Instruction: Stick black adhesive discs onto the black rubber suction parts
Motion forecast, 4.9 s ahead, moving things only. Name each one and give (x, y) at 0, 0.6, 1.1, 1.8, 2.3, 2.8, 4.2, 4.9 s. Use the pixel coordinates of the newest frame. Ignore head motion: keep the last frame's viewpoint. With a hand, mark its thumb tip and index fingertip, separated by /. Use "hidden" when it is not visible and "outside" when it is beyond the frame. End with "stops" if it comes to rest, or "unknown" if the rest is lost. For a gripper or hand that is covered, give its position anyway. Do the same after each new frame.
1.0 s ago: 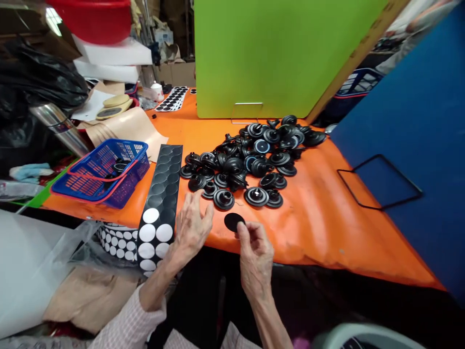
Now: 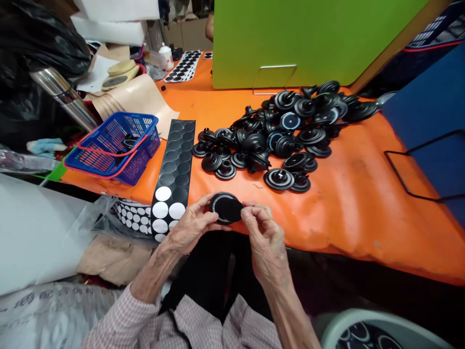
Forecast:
black adhesive disc: (228, 207) (226, 209) (222, 207) (153, 164) (121, 153) (103, 135) hidden hidden
black rubber suction part: (225, 207) (225, 209) (222, 207) (159, 165) (129, 154) (110, 137) hidden hidden
black adhesive disc: hidden hidden hidden hidden hidden hidden (191, 202) (238, 207)
left hand: (224, 213)/(228, 196) (225, 217)/(231, 198) (223, 208)/(224, 197) (153, 162)/(158, 150) (109, 148)/(117, 136) (97, 132)/(101, 128) (183, 198)/(179, 200) (211, 158)/(208, 154)
right hand: (244, 209)/(241, 216) (238, 209)/(235, 216) (234, 212)/(230, 216) (157, 159)/(168, 169) (128, 141)/(134, 150) (171, 173)/(171, 172) (199, 209)/(192, 207) (246, 208)/(243, 210)

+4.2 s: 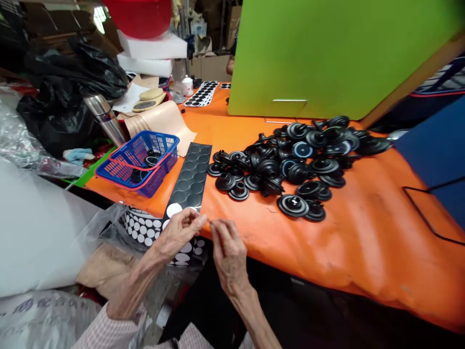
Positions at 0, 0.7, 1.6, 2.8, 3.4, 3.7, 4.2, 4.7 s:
black adhesive disc: (209, 220) (254, 231) (236, 228) (228, 227) (141, 135) hidden hidden hidden
black rubber suction part: (225, 181) (221, 178) (232, 227) (227, 227) (146, 138) hidden hidden hidden
black adhesive disc: hidden hidden hidden hidden hidden hidden (193, 205) (201, 216)
left hand: (202, 215)/(196, 217) (228, 179)/(225, 175) (226, 220)/(235, 213) (226, 225)/(225, 216) (150, 164)/(150, 162) (180, 208)/(174, 199) (184, 204)/(185, 202) (204, 210)/(198, 212)
right hand: (216, 228)/(209, 225) (263, 233)/(259, 234) (250, 228)/(245, 233) (236, 228)/(240, 228) (170, 151)/(171, 154) (199, 214)/(197, 205) (186, 203)/(186, 199) (205, 221)/(200, 213)

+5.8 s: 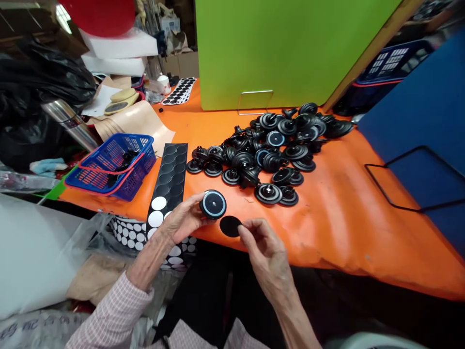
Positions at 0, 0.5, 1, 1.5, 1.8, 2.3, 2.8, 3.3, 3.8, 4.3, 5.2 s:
black adhesive disc: (230, 226) (214, 218) (214, 219) (212, 220) (210, 220) (203, 221) (101, 132) hidden hidden hidden hidden
black rubber suction part: (213, 204) (214, 218) (215, 219) (214, 220) (212, 220) (205, 221) (109, 136) hidden hidden hidden hidden
black rubber suction part: hidden hidden hidden hidden hidden hidden hidden hidden (244, 176) (248, 183) (221, 182)
left hand: (205, 193)/(210, 196) (205, 208)/(217, 206) (206, 210)/(218, 210) (207, 212)/(218, 212) (211, 216)/(214, 210) (202, 216)/(206, 211) (97, 128)/(88, 111) (219, 215)/(225, 212) (225, 203)/(225, 194) (223, 202)/(222, 192) (235, 182)/(221, 176)
right hand: (240, 226)/(240, 226) (226, 218)/(225, 225) (223, 219)/(222, 223) (223, 219)/(223, 224) (221, 221)/(221, 225) (210, 218)/(211, 228) (151, 169)/(155, 165) (265, 197)/(264, 185) (242, 180)/(248, 165) (244, 189)/(248, 170) (284, 151)/(286, 149)

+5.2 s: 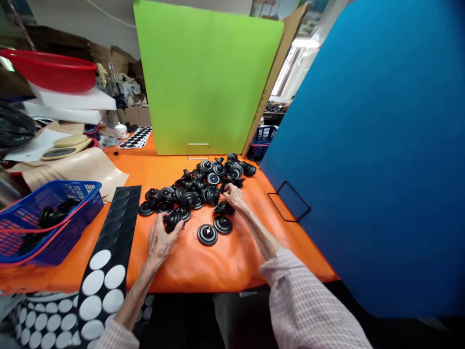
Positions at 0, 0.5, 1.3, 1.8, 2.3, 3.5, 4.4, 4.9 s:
black rubber suction part: (171, 221) (170, 238) (163, 250) (160, 238) (156, 254) (170, 256) stops
small black cap nut: hidden (192, 244) (192, 244) (192, 244) (190, 243) (187, 261) (176, 266) (172, 266)
left hand: (183, 220)/(172, 214) (167, 236)/(168, 226) (152, 251)/(165, 241) (147, 237)/(158, 233) (156, 255)/(158, 249) (174, 264)/(166, 247) (171, 263)/(171, 246) (162, 261)/(165, 245)

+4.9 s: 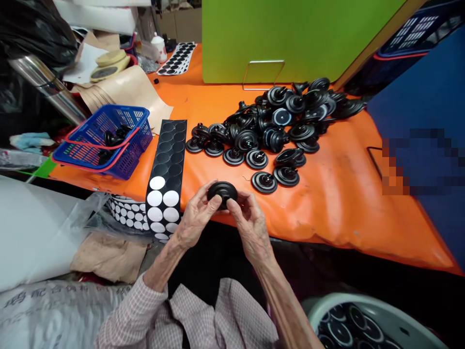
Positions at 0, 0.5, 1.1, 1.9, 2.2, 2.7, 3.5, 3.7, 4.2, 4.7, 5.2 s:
black rubber suction part: (222, 195) (223, 194) (216, 199) (230, 175) (230, 175) (230, 175) (242, 174) (241, 175) (232, 196) (229, 203) (228, 203)
black adhesive disc: hidden hidden hidden hidden (180, 189) (187, 181) (250, 200) (266, 210) (248, 206) (231, 203) (229, 203)
left hand: (220, 198)/(218, 184) (229, 208)/(222, 194) (218, 202)/(218, 196) (164, 185)/(157, 180) (164, 184)/(167, 178) (161, 178)/(161, 175) (242, 176)/(240, 166) (243, 171)/(242, 166) (233, 199)/(234, 187) (229, 211)/(233, 191) (228, 211)/(232, 193)
right hand: (226, 201)/(228, 197) (231, 205)/(231, 195) (229, 197)/(218, 196) (196, 189)/(192, 176) (178, 195)/(177, 184) (191, 181)/(188, 187) (261, 204)/(257, 208) (276, 213)/(271, 215) (261, 205)/(258, 211) (245, 203)/(240, 209) (242, 202)/(238, 209)

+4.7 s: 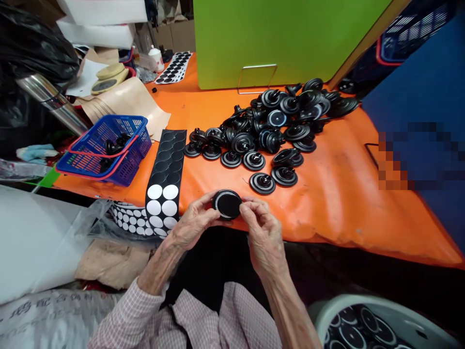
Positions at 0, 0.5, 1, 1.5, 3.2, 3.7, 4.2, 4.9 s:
blue plastic basket with red handles: (106, 148) (106, 148) (106, 148) (106, 148) hidden (99, 157) (113, 147) (131, 66)
black rubber suction part: (226, 205) (226, 205) (221, 212) (217, 228) hidden hidden hidden hidden
black adhesive disc: (229, 205) (226, 205) (222, 212) (217, 226) hidden hidden hidden hidden
left hand: (227, 212)/(230, 193) (225, 213)/(230, 195) (222, 212)/(223, 200) (217, 229)/(215, 212) unknown
right hand: (242, 204)/(238, 210) (239, 204)/(236, 210) (235, 213)/(234, 218) (229, 226)/(230, 227) unknown

